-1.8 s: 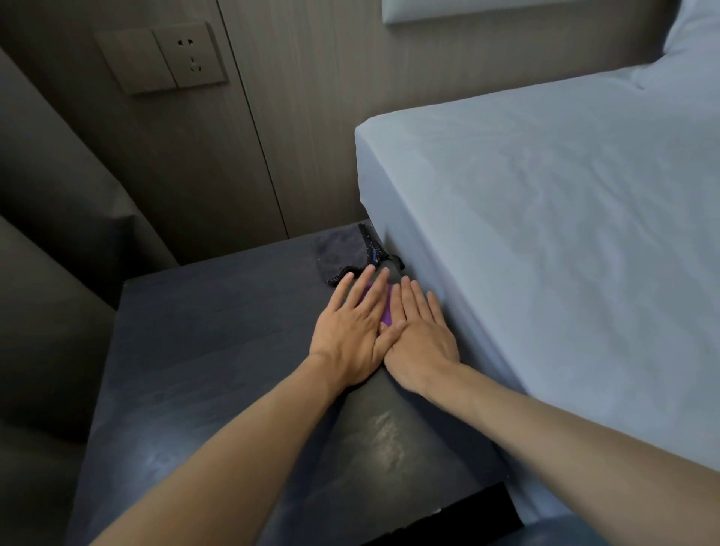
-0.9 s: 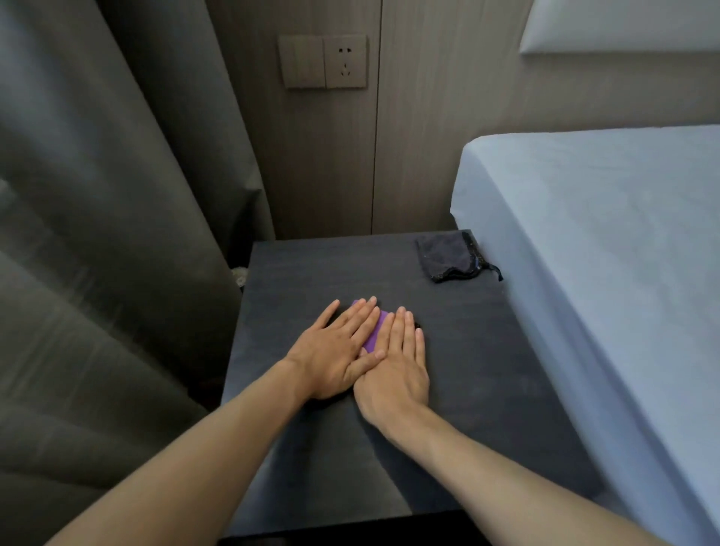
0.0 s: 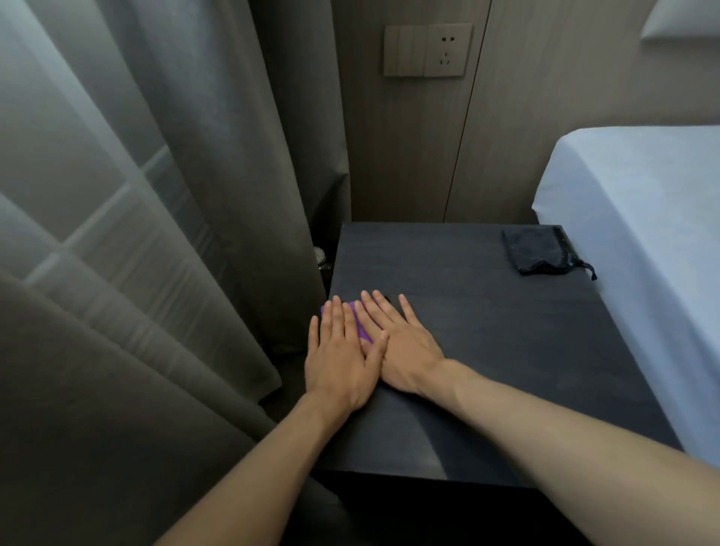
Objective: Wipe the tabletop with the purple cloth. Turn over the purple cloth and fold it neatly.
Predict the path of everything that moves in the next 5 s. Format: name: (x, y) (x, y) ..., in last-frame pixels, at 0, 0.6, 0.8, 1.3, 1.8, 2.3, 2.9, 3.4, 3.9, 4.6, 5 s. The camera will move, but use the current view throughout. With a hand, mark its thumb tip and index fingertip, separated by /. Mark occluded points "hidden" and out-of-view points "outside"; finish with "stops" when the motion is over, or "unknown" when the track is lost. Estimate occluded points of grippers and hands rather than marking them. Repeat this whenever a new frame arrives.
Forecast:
purple and gray cloth with black trim: (359, 325) (427, 352) (468, 353) (568, 359) (608, 393) (542, 408) (374, 386) (377, 432) (583, 448) (649, 434) (615, 316)
left hand: (381, 332)/(347, 299) (469, 357)/(402, 325) (515, 360)/(446, 326) (621, 383)/(560, 324) (637, 419)/(630, 361) (560, 430)/(567, 374) (389, 406)/(378, 351) (415, 440)/(355, 393) (653, 477)/(555, 407) (640, 422)/(639, 399) (600, 303)/(585, 299)
right hand: (362, 338)/(355, 299) (434, 364)/(416, 325) (478, 367)/(460, 326) (574, 379)/(566, 342) (591, 417)/(611, 396) (520, 428)/(548, 411) (365, 410)/(387, 355) (388, 449)/(371, 398) (591, 470)/(574, 414) (668, 421)/(654, 383) (625, 296)/(631, 256)

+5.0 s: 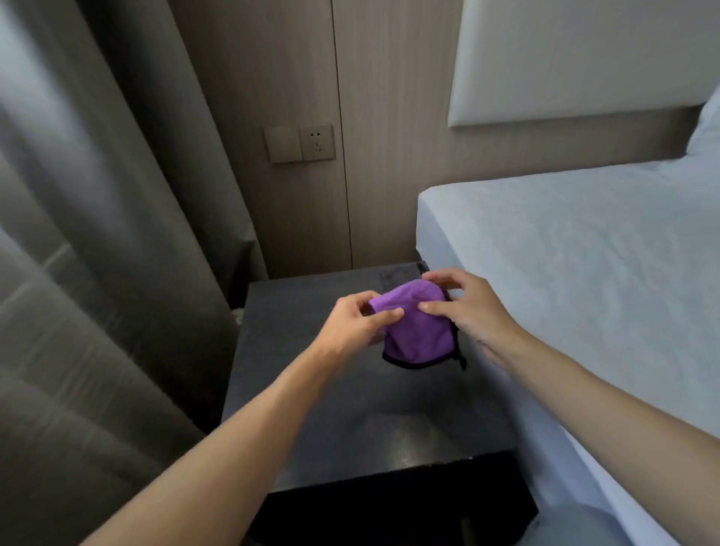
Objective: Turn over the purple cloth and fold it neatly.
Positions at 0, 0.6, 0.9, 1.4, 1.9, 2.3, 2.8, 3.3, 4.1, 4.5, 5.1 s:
purple and gray cloth with black trim: (415, 322) (294, 233) (273, 221) (267, 217) (306, 149) (325, 187) (290, 227) (292, 184) (286, 189) (304, 147) (321, 216)
left hand: (401, 315)/(394, 314) (291, 204)/(296, 219) (264, 193)/(274, 208) (230, 284)/(261, 249) (361, 208)/(288, 135) (226, 155)/(286, 156) (201, 141)/(251, 162) (158, 84)/(245, 79) (174, 127)/(164, 105) (165, 95)/(167, 129) (289, 147)/(323, 167)
right hand: (420, 308)/(421, 280) (310, 271)/(313, 258) (286, 228)/(279, 227) (296, 50)/(300, 82) (212, 10)/(229, 42) (272, 29)/(294, 52) (400, 176)/(390, 178) (370, 156)/(368, 129) (387, 117)/(380, 97) (397, 28)/(396, 60) outside/(292, 31)

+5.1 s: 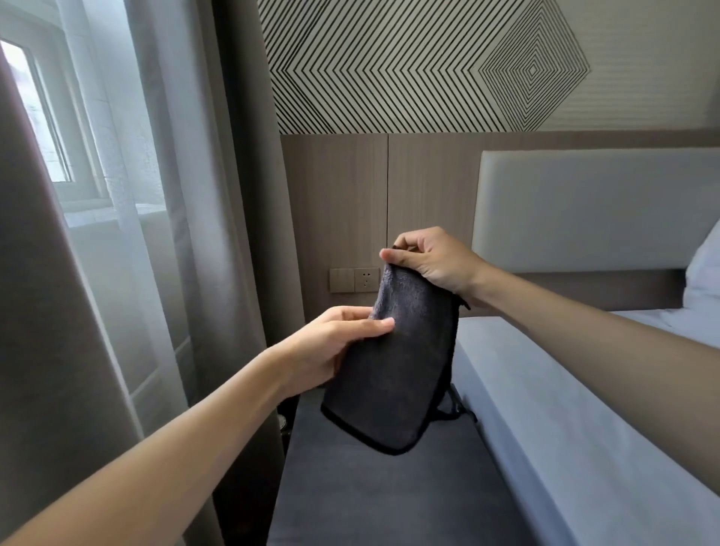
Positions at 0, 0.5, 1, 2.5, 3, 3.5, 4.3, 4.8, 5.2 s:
purple and gray cloth with black trim: (399, 355) (399, 322) (405, 320) (401, 373) (394, 367) (394, 399) stops
left hand: (391, 324)/(402, 331) (381, 279)/(389, 288) (376, 298)/(389, 292) (386, 375)/(386, 380) (376, 351)/(380, 350) (385, 423)/(379, 417) (413, 400)/(408, 381) (412, 399)/(405, 379) (404, 384)/(396, 364)
right hand: (378, 252)/(390, 269) (444, 270)/(434, 320) (421, 295)/(410, 282) (404, 358)/(401, 352) (408, 358)/(408, 361) (414, 415)/(407, 406) (421, 394)/(422, 379) (421, 396)/(421, 378) (426, 377)/(432, 375)

